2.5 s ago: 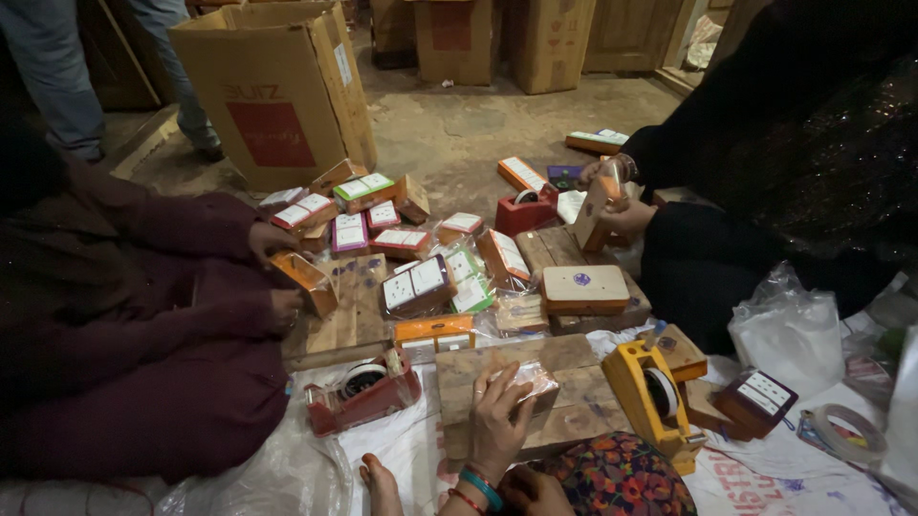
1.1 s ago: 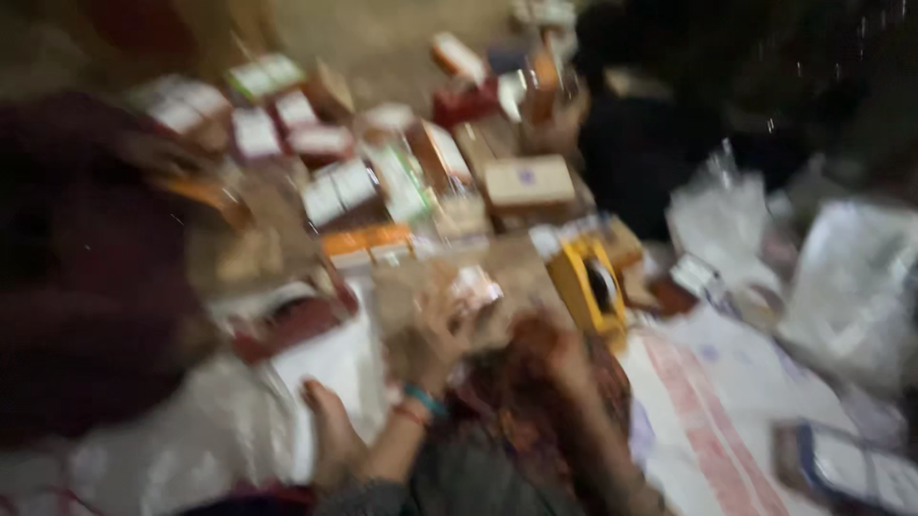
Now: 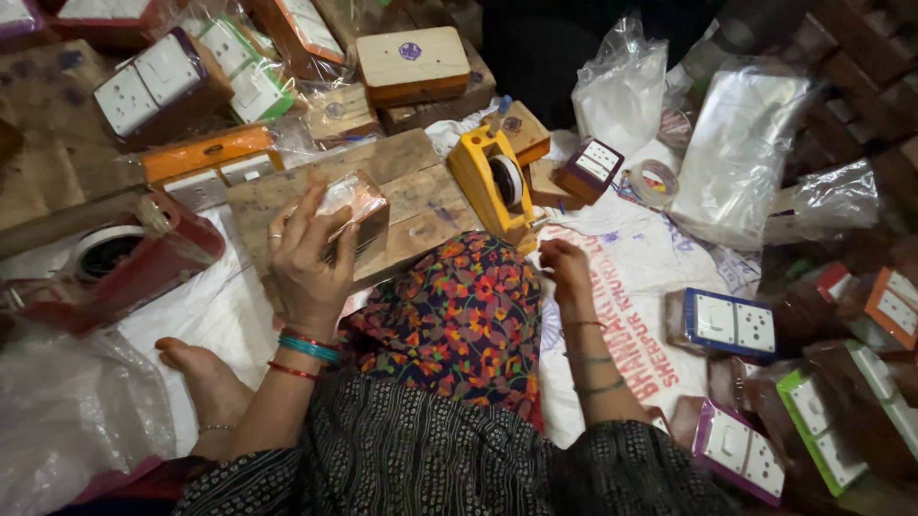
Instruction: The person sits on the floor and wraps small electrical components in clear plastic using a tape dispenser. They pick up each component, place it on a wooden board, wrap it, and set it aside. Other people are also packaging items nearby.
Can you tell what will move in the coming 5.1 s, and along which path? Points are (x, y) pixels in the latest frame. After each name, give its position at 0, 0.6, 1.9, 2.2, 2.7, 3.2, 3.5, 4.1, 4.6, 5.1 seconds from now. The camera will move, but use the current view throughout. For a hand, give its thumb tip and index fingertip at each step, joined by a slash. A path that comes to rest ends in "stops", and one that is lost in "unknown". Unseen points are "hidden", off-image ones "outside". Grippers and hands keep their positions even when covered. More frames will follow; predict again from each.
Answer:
plastic-wrapped orange switch box: (353, 212) (360, 203) (374, 199) (368, 197) (374, 199) (365, 207) (358, 214) (362, 207) stops
left hand: (351, 230)/(345, 216) (359, 215)/(352, 199) (367, 218)/(363, 207) (368, 216)/(362, 205) (364, 217)/(361, 206) (378, 236)/(357, 181) (352, 261)/(325, 211) (282, 349)/(250, 310) (264, 337)/(253, 303) (263, 346)/(253, 311)
right hand: (542, 240)/(537, 242) (514, 222)/(512, 227) (371, 181)/(392, 177) (367, 185)/(394, 172) (405, 211)/(425, 202) (394, 265)/(412, 254) (391, 259)/(405, 254) (393, 238)/(404, 239) stops

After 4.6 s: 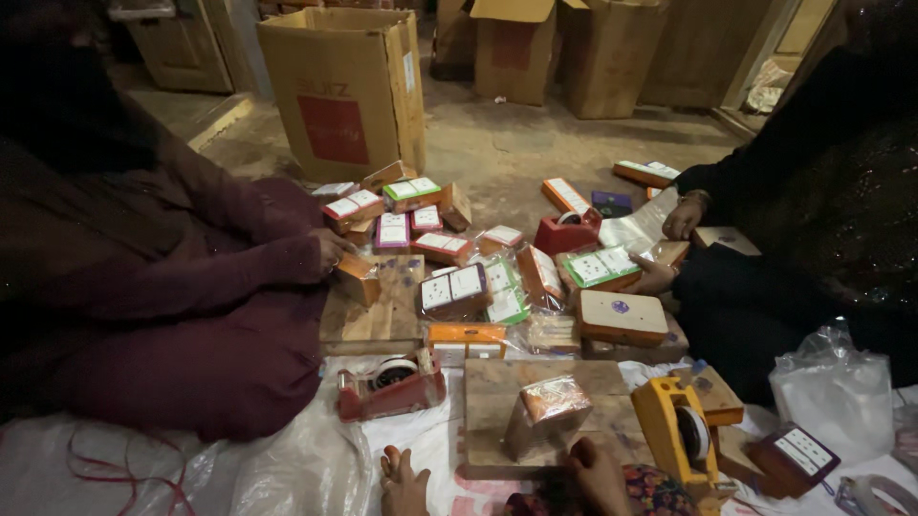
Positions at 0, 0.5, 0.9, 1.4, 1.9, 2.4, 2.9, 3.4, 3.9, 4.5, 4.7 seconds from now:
left hand: (427, 498)/(432, 462) (423, 507)/(429, 470) (427, 502)/(427, 467) (418, 502)/(428, 469) (417, 502)/(428, 472) (430, 471)/(423, 439) (564, 433)/(568, 377) (543, 434)/(548, 382) (550, 437)/(546, 374) (562, 425)/(506, 362) (558, 423)/(504, 362)
right hand: (564, 453)/(574, 456) (565, 453)/(576, 461) (567, 455)/(575, 461) (569, 457)/(575, 461) (568, 456)/(574, 461) (590, 455)/(592, 454) (729, 459)/(730, 462) (741, 498)/(738, 505) (705, 515)/(698, 513) outside (726, 466)/(721, 476)

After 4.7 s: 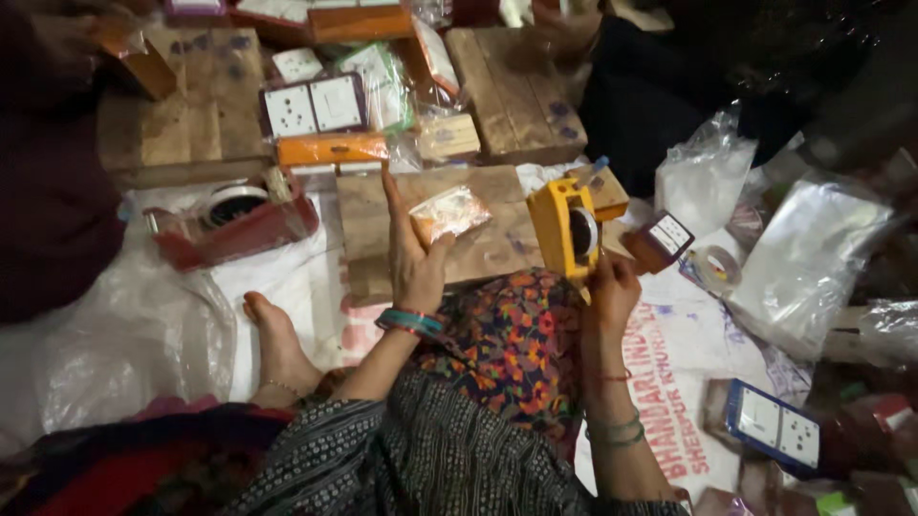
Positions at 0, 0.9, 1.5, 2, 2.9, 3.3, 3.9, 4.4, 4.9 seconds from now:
plastic-wrapped orange switch box: (449, 222) (458, 218) (448, 221) (375, 255) (433, 255) (437, 239) (436, 245) (411, 244) (409, 246)
left hand: (449, 236)/(380, 172) (445, 232)/(449, 201) (463, 238)/(447, 177) (348, 282)/(310, 233) (419, 279)/(401, 239) (424, 268)/(412, 234) (423, 275)/(421, 252) (416, 272)/(416, 246) (417, 272)/(415, 247)
right hand: (600, 253)/(594, 262) (464, 242)/(484, 235) (440, 297)/(449, 291) (443, 288)/(446, 289) (435, 284)/(434, 279) (438, 271)/(438, 270) (608, 247)/(612, 246) (598, 257)/(592, 257) (562, 322)/(557, 322)

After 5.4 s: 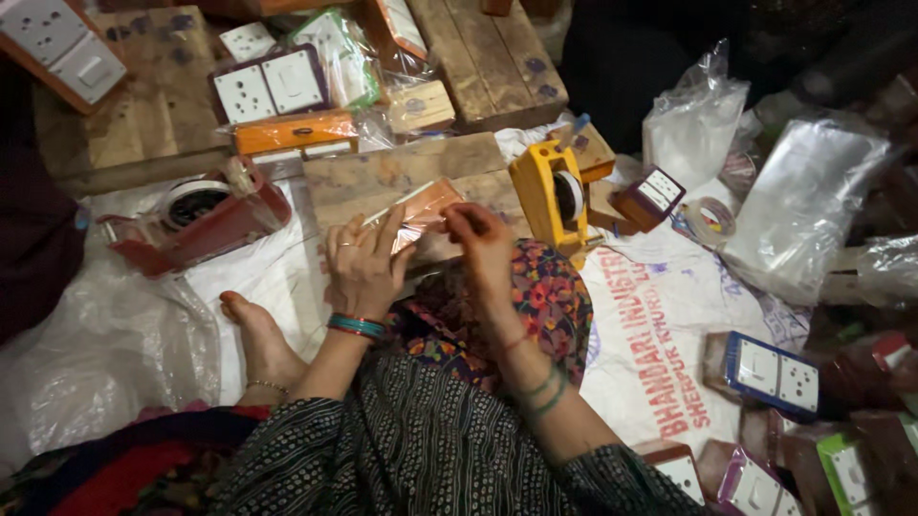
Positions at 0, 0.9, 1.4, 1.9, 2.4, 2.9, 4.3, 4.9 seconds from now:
plastic-wrapped orange switch box: (416, 219) (410, 223) (386, 231) (381, 229) (407, 224) (396, 226) (418, 214) (423, 216)
left hand: (411, 247)/(400, 206) (391, 256)/(381, 208) (352, 275)/(315, 225) (345, 273)/(305, 227) (371, 274)/(326, 224) (363, 280)/(310, 226) (399, 253)/(392, 231) (397, 252)/(391, 212)
right hand: (453, 212)/(449, 212) (413, 255)/(429, 245) (404, 255)/(412, 245) (403, 258)/(408, 247) (610, 207)/(614, 203) (588, 217)/(586, 217) (429, 215)/(429, 214) (408, 217)/(420, 212)

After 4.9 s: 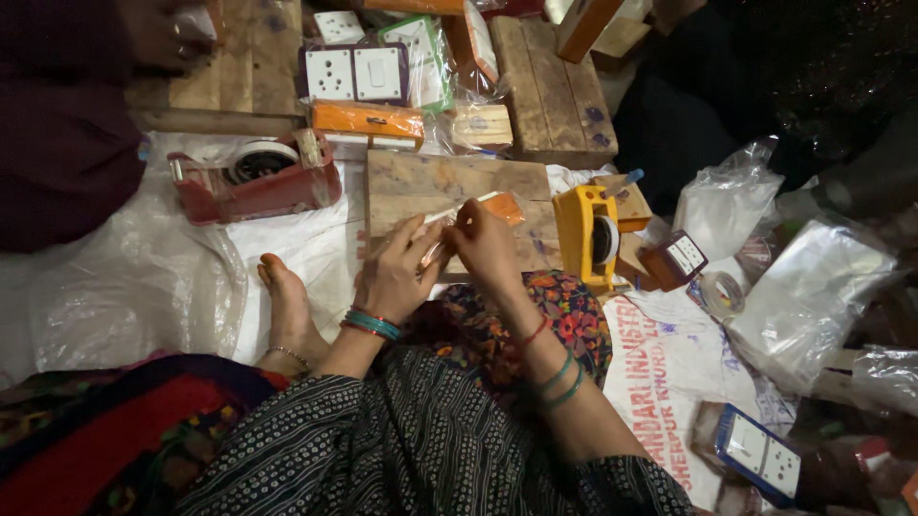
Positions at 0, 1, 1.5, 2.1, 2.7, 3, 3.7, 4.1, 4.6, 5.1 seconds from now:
plastic-wrapped orange switch box: (462, 229) (454, 236) (455, 236) (435, 236) (460, 234) (466, 232) (467, 235) (444, 237) (446, 264) (436, 263)
left hand: (435, 258)/(440, 219) (405, 289)/(377, 225) (417, 274)/(397, 225) (395, 271)/(383, 228) (420, 271)/(403, 232) (426, 272)/(406, 231) (424, 275)/(435, 246) (421, 266)/(411, 216) (427, 321)/(426, 266) (395, 275)/(398, 253)
right hand: (449, 227)/(462, 225) (434, 286)/(443, 280) (632, 264)/(636, 259) (603, 265)/(598, 263) (585, 321)/(582, 322) (573, 276)/(571, 278) (443, 275)/(440, 281) (426, 271)/(429, 273) (477, 261)/(482, 250) (462, 260)/(470, 256)

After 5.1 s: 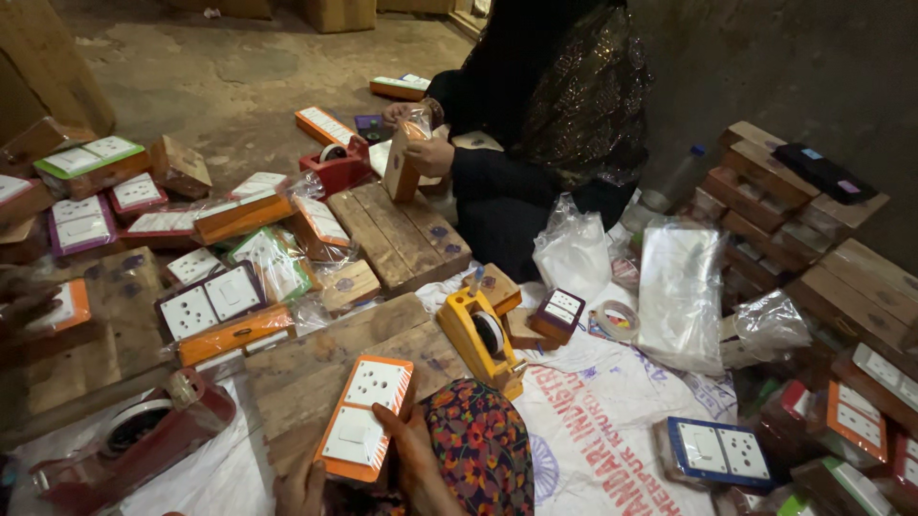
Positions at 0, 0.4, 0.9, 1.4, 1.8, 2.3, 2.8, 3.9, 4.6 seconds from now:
plastic-wrapped orange switch box: (366, 419) (351, 425) (335, 425) (340, 427) (342, 431) (323, 404) (336, 398) (341, 391) (349, 376)
left hand: (326, 454)/(322, 430) (309, 446)/(312, 423) (311, 419)/(298, 399) (301, 421)/(297, 409) (300, 427)/(290, 417) (317, 430)/(293, 392) (341, 419)/(306, 396) (348, 411)/(312, 386) (336, 389)/(325, 374)
right hand: (379, 408)/(391, 397) (360, 441)/(378, 396) (357, 455)/(356, 399) (360, 457)/(358, 400) (352, 463)/(362, 389) (358, 435)/(341, 400) (364, 420)/(352, 381) (382, 438)/(378, 398) unknown

